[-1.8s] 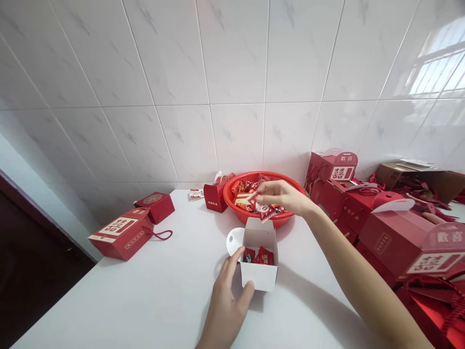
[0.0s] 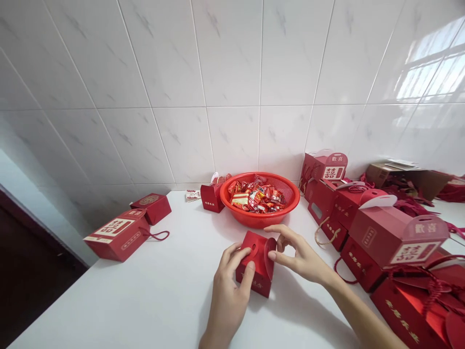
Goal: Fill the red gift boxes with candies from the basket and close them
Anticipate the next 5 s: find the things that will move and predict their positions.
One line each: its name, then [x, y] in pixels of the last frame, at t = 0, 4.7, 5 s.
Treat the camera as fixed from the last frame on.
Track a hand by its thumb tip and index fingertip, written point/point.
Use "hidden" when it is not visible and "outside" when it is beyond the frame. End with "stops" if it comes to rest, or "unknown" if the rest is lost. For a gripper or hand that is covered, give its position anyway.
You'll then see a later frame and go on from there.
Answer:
red gift box with gold lettering: [256, 264] [413, 270] [413, 270]
red gift box with round gold emblem: [153, 207] hidden [216, 239]
right hand: [267, 251]/[263, 232] [300, 279]/[294, 270] [300, 282]/[296, 271]

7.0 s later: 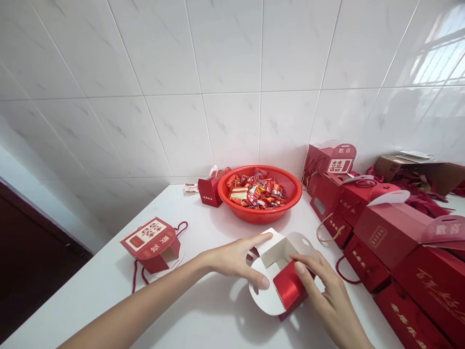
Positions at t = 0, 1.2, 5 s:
red gift box with round gold emblem: [283, 276] [274, 257] hidden
left hand: [270, 293]/[269, 232] [258, 253]/[262, 226] [278, 191]/[276, 190]
right hand: [299, 263]/[291, 261] [291, 265]/[298, 236] unknown

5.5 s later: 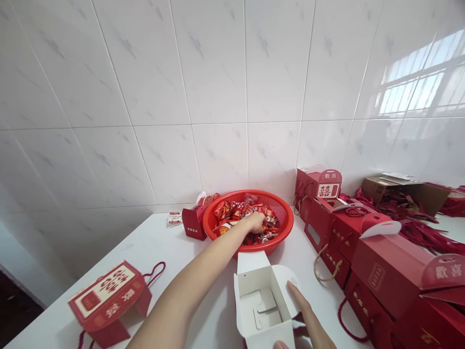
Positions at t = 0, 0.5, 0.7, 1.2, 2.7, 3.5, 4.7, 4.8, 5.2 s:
red gift box with round gold emblem: hidden [264, 308] [265, 312] [267, 318] [265, 313] stops
orange-red candy: hidden hidden hidden [270, 275] [244, 307] stops
red, white and black candy packet: hidden hidden hidden hidden hidden [238, 222] [261, 314] stops
left hand: [270, 229]/[268, 226] [264, 206]/[260, 214] [261, 199]/[257, 210] [277, 261]/[281, 269] [254, 219]/[252, 220] [246, 238]/[243, 221] [238, 243]/[244, 230] [242, 241]/[243, 234] [246, 228]/[244, 226]

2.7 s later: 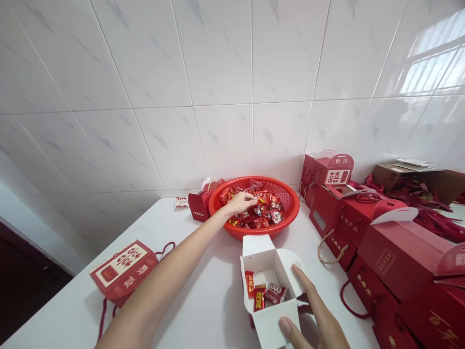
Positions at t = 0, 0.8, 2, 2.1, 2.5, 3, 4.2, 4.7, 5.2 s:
red, white and black candy packet: hidden [242, 207] [266, 291] stops
small red candy: hidden hidden hidden hidden hidden hidden [244, 199] [249, 203] [264, 277]
left hand: [259, 204]/[256, 205] [251, 221]/[248, 206] [243, 227]/[249, 215] [246, 224]/[247, 219] [250, 212]/[249, 211] [249, 204]/[246, 208] [250, 201]/[250, 200] [259, 218]/[259, 213] [252, 260]/[260, 250]

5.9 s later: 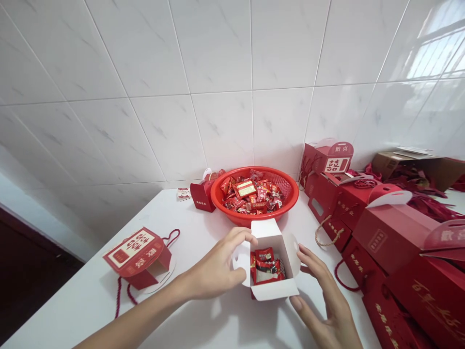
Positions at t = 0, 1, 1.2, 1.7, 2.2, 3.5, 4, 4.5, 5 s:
red gift box with round gold emblem: [270, 266] [283, 293] [282, 294] [277, 300] [285, 291] [370, 313] stops
red gift box with rope handles: [139, 258] [139, 258] [139, 258] [139, 258] [139, 258] [139, 258] [144, 264] [200, 271] [257, 289]
left hand: [239, 273]/[258, 247] [289, 297]/[287, 253] [289, 296]/[286, 276] outside/[276, 293] [296, 333]/[290, 258] outside/[338, 264] [159, 266]/[160, 226] [192, 228]/[203, 223] [243, 246]/[251, 255]
right hand: [295, 289]/[298, 253] [297, 292]/[290, 272] [299, 294]/[294, 269] [312, 286]/[308, 263] [329, 335]/[329, 306] unknown

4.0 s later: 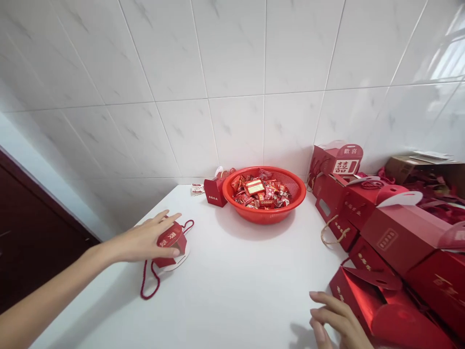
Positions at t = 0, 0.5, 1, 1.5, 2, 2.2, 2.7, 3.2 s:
red gift box with rope handles: [167, 243] [216, 249] [264, 266] [255, 285] [259, 280] [252, 284] [256, 266] [264, 243]
left hand: [179, 246]/[178, 214] [209, 214]/[217, 212] [252, 233]/[259, 241] [244, 265]/[251, 247] [243, 272]/[250, 256] [229, 303]/[247, 249] [232, 274]/[248, 226] [247, 238]/[252, 221]

